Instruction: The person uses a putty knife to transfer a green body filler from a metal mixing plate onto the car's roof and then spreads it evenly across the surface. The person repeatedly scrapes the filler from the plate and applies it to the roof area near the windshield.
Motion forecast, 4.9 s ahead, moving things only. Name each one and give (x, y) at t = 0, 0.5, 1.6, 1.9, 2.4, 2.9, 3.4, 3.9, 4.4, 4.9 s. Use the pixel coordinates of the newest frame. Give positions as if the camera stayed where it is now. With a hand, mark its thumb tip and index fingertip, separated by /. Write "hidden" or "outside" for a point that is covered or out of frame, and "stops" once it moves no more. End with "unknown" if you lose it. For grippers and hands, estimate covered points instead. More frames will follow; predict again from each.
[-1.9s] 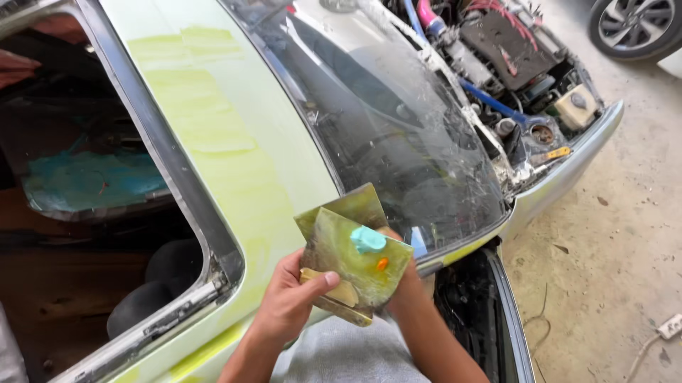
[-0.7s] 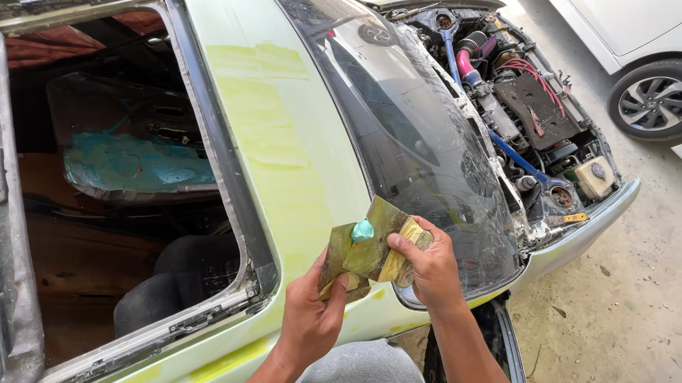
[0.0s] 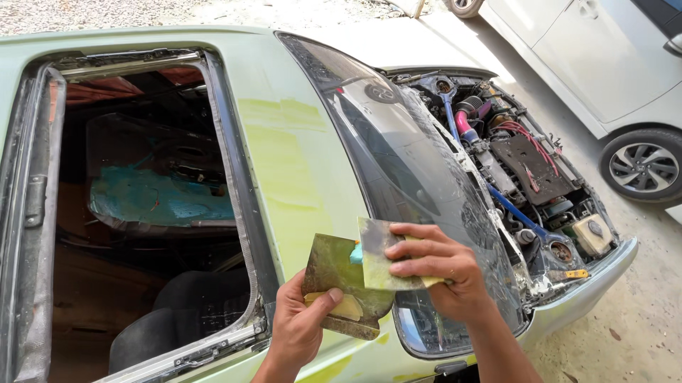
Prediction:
metal mixing plate with wooden grip: (343, 285) (314, 263) (335, 275) (349, 280) (353, 279) (353, 287) (336, 275) (335, 265) (336, 266) (323, 265)
metal putty knife with yellowish grip: (396, 255) (432, 225) (420, 264) (407, 260) (405, 260) (409, 255) (435, 225) (390, 267) (372, 259) (354, 264)
left hand: (341, 296)/(343, 279) (307, 285)/(303, 257) (331, 292)/(330, 265) (347, 300)/(343, 267) (349, 298)/(352, 260) (347, 298)/(350, 281) (328, 291)/(324, 264) (339, 283)/(337, 261) (338, 283)/(341, 267) (331, 284)/(335, 267)
right hand: (409, 272)/(393, 277) (449, 241)/(438, 222) (426, 268)/(429, 268) (412, 259)/(409, 253) (411, 269)/(407, 260) (424, 275)/(409, 277) (444, 242)/(443, 220) (389, 299)/(378, 268) (383, 290)/(362, 262) (366, 301)/(346, 266)

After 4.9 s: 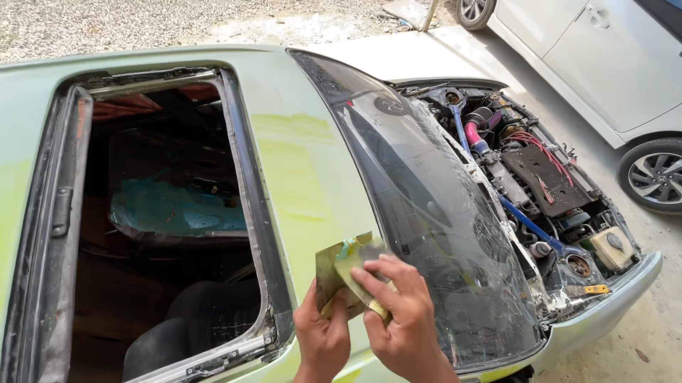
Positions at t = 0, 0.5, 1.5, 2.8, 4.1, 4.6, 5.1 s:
metal mixing plate with wooden grip: (334, 277) (332, 275) (327, 280) (336, 277) (359, 301) (347, 277) (338, 282)
metal putty knife with yellowish grip: (364, 276) (368, 280) (363, 271) (414, 263) (409, 266) (397, 276) (380, 283)
left hand: (342, 295)/(346, 279) (336, 295)/(341, 279) (337, 299)/(341, 283) (335, 295)/(337, 279) (353, 315)/(358, 297) (348, 296)/(351, 279) (342, 303)/(347, 282)
right hand: (377, 313)/(357, 278) (380, 310)/(359, 282) (369, 313)/(351, 274) (425, 268)/(423, 279) (423, 280)/(404, 282) (412, 305)/(390, 274) (397, 305)/(379, 278)

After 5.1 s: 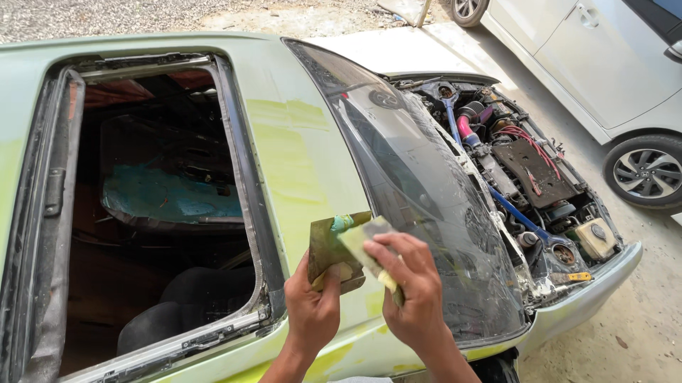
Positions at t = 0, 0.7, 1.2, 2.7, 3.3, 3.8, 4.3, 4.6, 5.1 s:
metal mixing plate with wooden grip: (334, 252) (344, 257) (338, 252) (356, 267) (355, 277) (335, 251) (343, 250) (335, 248) (328, 242)
metal putty knife with yellowish grip: (374, 252) (375, 256) (369, 254) (392, 256) (399, 245) (384, 251) (374, 253) stops
left hand: (337, 272)/(342, 252) (345, 281)/(350, 242) (338, 273)/(339, 234) (353, 293)/(357, 251) (352, 291)/(357, 269) (334, 268)/(340, 244) (340, 276)/(339, 239) (337, 271)/(335, 231) (331, 275)/(324, 229)
right hand: (389, 274)/(372, 246) (397, 279)/(372, 252) (389, 277)/(366, 252) (388, 258)/(400, 255) (411, 256)/(395, 258) (391, 267)/(385, 245) (386, 268)/(373, 248) (381, 269)/(368, 250) (382, 256)/(371, 247)

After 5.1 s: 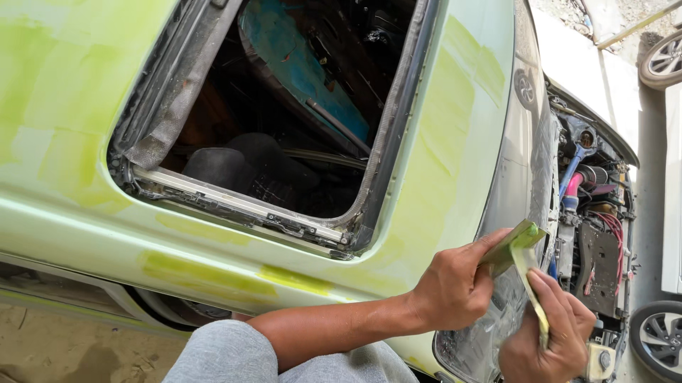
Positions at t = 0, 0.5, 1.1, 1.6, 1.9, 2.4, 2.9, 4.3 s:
metal mixing plate with wooden grip: (507, 249) (504, 250) (500, 288) (522, 285) (533, 283) (532, 296) (526, 305) (509, 277)
metal putty knife with yellowish grip: (530, 285) (543, 300) (579, 320) (615, 319) (551, 304) (554, 305) (645, 343) (561, 312)
left hand: (481, 279)/(514, 235) (479, 282)/(509, 234) (483, 298)/(500, 289) (497, 294)/(513, 280) (517, 299)/(538, 280) (514, 314)/(550, 285) (510, 314)/(529, 301) (497, 293)/(514, 278)
right hand: (535, 295)/(537, 282) (550, 302)/(549, 287) (595, 367)/(579, 336) (608, 338)/(600, 336) (556, 311)/(556, 319) (564, 312)/(552, 305) (644, 367)/(630, 353) (555, 339)/(564, 310)

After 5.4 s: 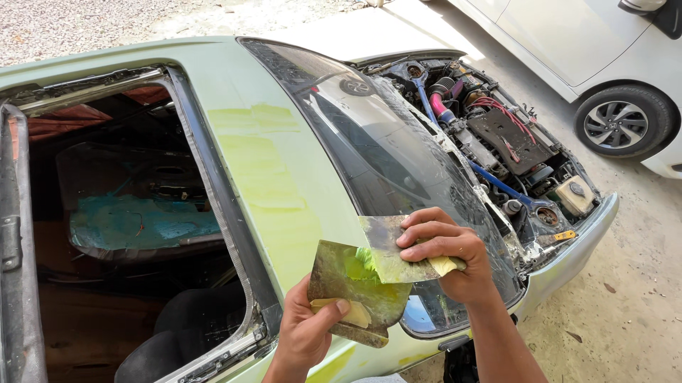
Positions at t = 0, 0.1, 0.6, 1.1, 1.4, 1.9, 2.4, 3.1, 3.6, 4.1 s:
metal mixing plate with wooden grip: (357, 290) (366, 297) (352, 266) (357, 272) (352, 276) (365, 282) (350, 276) (340, 271) (377, 291) (349, 276)
metal putty knife with yellowish grip: (405, 249) (408, 239) (405, 245) (401, 252) (403, 254) (418, 229) (415, 237) (422, 254) (438, 233) (436, 257)
left hand: (346, 308)/(349, 285) (351, 314)/(355, 288) (351, 287)/(358, 259) (355, 293)/(365, 252) (354, 294)/(357, 270) (351, 301)/(356, 280) (336, 293)/(337, 266) (327, 287)/(329, 261) (361, 305)/(375, 297) (335, 291)/(340, 270)
right hand: (420, 265)/(405, 264) (418, 248)/(402, 251) (409, 247)/(445, 246) (402, 257)/(397, 254) (417, 269)/(404, 271) (427, 236)/(414, 237) (420, 243)/(408, 246) (424, 256)/(406, 259) (446, 225)/(441, 214) (447, 253)/(445, 256)

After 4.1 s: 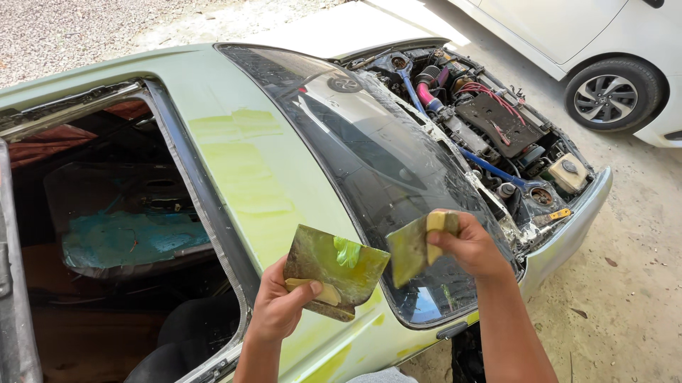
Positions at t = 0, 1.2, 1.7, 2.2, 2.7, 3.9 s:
metal mixing plate with wooden grip: (334, 271) (348, 267) (342, 269) (334, 264) (329, 255) (314, 253)
metal putty knife with yellowish grip: (420, 245) (390, 247) (395, 249) (413, 222) (366, 247) (349, 258)
left hand: (320, 288)/(324, 266) (347, 289)/(340, 254) (344, 286)/(345, 263) (327, 283)/(324, 259) (334, 279)/(338, 248) (315, 277)/(319, 255)
right hand: (430, 240)/(428, 243) (387, 248)/(385, 245) (420, 265)/(403, 272) (419, 231)/(405, 218) (374, 270)/(362, 244) (371, 285)/(343, 259)

